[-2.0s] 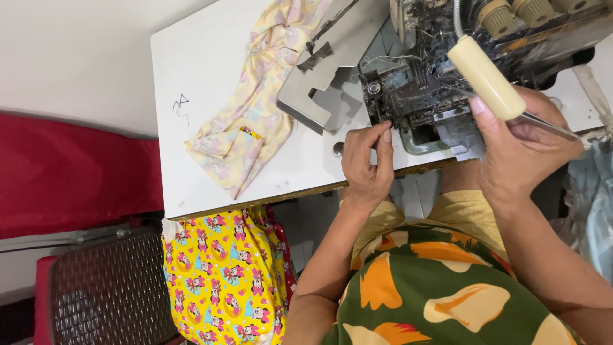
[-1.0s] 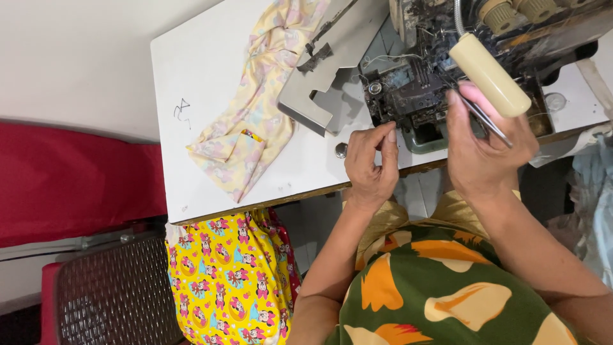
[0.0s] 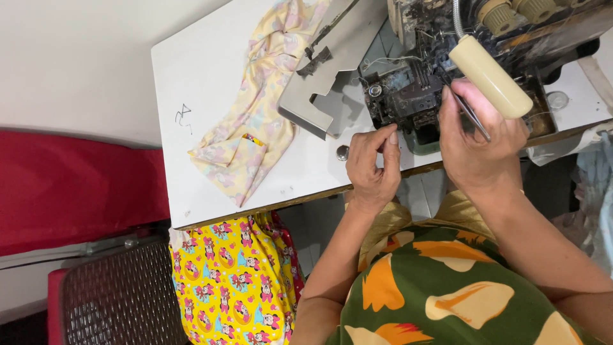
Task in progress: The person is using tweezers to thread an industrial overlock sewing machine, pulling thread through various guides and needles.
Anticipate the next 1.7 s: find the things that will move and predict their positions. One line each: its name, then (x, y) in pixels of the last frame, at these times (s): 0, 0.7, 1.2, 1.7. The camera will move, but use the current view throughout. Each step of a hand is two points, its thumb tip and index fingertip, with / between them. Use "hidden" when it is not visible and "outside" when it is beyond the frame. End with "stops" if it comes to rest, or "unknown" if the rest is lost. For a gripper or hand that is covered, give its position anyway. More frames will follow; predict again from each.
metal tweezers: (465, 106) (468, 100) (515, 117) (573, 101)
left hand: (392, 138)/(395, 128) (391, 138)/(393, 127) (408, 137)/(400, 128) (471, 87)/(467, 67)
right hand: (448, 90)/(458, 87) (455, 90)/(456, 85) (478, 89)/(481, 91) (530, 90)/(542, 83)

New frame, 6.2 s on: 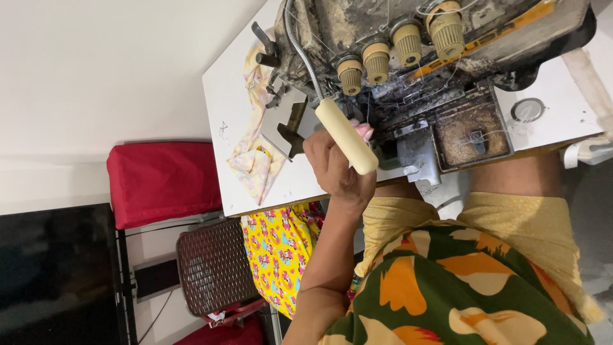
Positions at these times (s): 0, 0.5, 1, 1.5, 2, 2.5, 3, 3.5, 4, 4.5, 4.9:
metal tweezers: hidden hidden (511, 141) (400, 161) (392, 155) (349, 150) (357, 139) (371, 115) (395, 111) (399, 115) (406, 122)
thin white sewing thread: hidden hidden hidden (348, 127) (315, 144) (303, 154) (320, 149) (357, 119) (279, 136) (269, 128) (386, 114)
left hand: (370, 129)/(364, 128) (347, 125)/(347, 123) (327, 142)/(330, 137) (325, 149)/(324, 144) (304, 154)/(308, 150) (296, 168)/(298, 160) (272, 171)/(291, 156) (267, 155)/(267, 143) (266, 129)/(271, 133) (257, 117)/(256, 121) (269, 127)/(251, 119)

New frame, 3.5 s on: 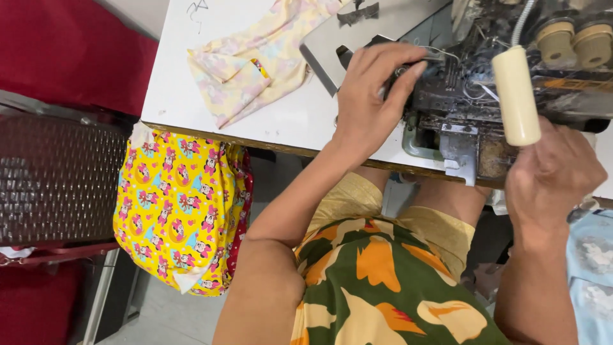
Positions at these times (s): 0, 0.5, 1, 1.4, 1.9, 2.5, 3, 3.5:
metal tweezers: (495, 98) (498, 107) (494, 114) (504, 123) (513, 130) (496, 137) (502, 110) (489, 104)
thin white sewing thread: (472, 94) (429, 56) (405, 40) (478, 106) (482, 105) (475, 104) (475, 84) (464, 73)
left hand: (420, 68)/(425, 54) (414, 37)/(409, 47) (379, 17)/(389, 20) (371, 40)/(391, 13) (387, 43)/(401, 32) (422, 72)/(424, 55) (401, 70)/(420, 65) (400, 68)/(422, 65)
right hand: (549, 149)/(527, 129) (513, 127)/(518, 121) (503, 138)/(509, 130) (509, 144)/(515, 138) (525, 151)/(525, 169) (521, 153)/(519, 159) (518, 130)/(523, 138) (504, 122)/(509, 117)

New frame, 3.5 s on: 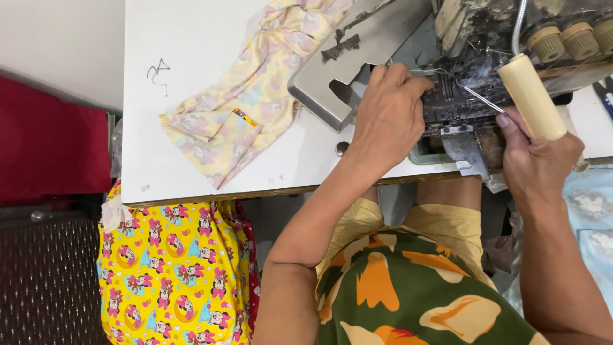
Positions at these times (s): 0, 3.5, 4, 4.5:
metal tweezers: (487, 103) hidden (482, 116) (480, 112)
left hand: (412, 91)/(430, 83) (468, 139)/(467, 134) (476, 143)/(478, 134) (469, 145)/(473, 134)
right hand: (505, 115)/(510, 110) (600, 223)/(570, 227) (483, 153)/(495, 149) (481, 136)/(490, 166)

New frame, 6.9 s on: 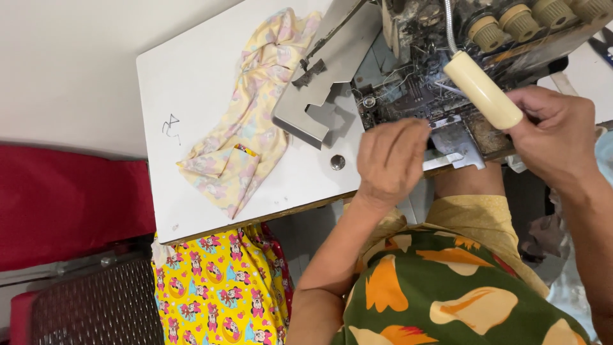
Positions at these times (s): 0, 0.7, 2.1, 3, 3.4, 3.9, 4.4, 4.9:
metal tweezers: (463, 94) (445, 95) (453, 92) (455, 88) (463, 83) (455, 70) stops
left hand: (429, 133)/(424, 124) (380, 91)/(386, 89) (371, 86)/(385, 81) (378, 92)/(383, 84) (394, 104)/(393, 98) (418, 108)/(404, 100) (443, 105)/(418, 78) (414, 101)/(416, 80)
right hand: (500, 110)/(492, 106) (455, 103)/(463, 94) (467, 97)/(477, 106) (473, 92)/(479, 104) (513, 110)/(498, 115) (516, 108)/(496, 84) (516, 110)/(500, 84) (517, 112)/(500, 100)

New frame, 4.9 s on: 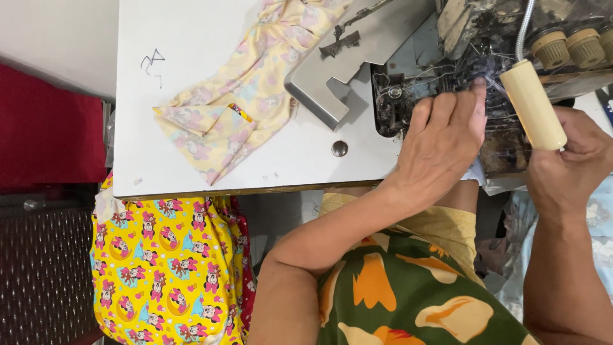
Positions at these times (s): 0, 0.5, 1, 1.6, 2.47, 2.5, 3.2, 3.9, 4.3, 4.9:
metal tweezers: (496, 84) (498, 91) (497, 103) (498, 116) (496, 113) (495, 112) (490, 100) (491, 99) (489, 100) (484, 98)
left hand: (467, 101)/(482, 77) (448, 109)/(458, 98) (452, 104)/(450, 92) (477, 94)/(471, 85) (481, 93)/(479, 94) (480, 93)/(478, 92) (415, 86)/(435, 72) (410, 83)/(431, 75) (410, 85)/(431, 86) (425, 90)/(437, 77)
right hand: (541, 139)/(530, 123) (539, 132)/(524, 127) (521, 117)/(527, 131) (523, 121)/(543, 157) (524, 128)/(537, 157) (523, 128)/(537, 158) (506, 112)/(514, 120) (501, 109)/(506, 119) (501, 110)/(505, 121) (498, 103)/(501, 113)

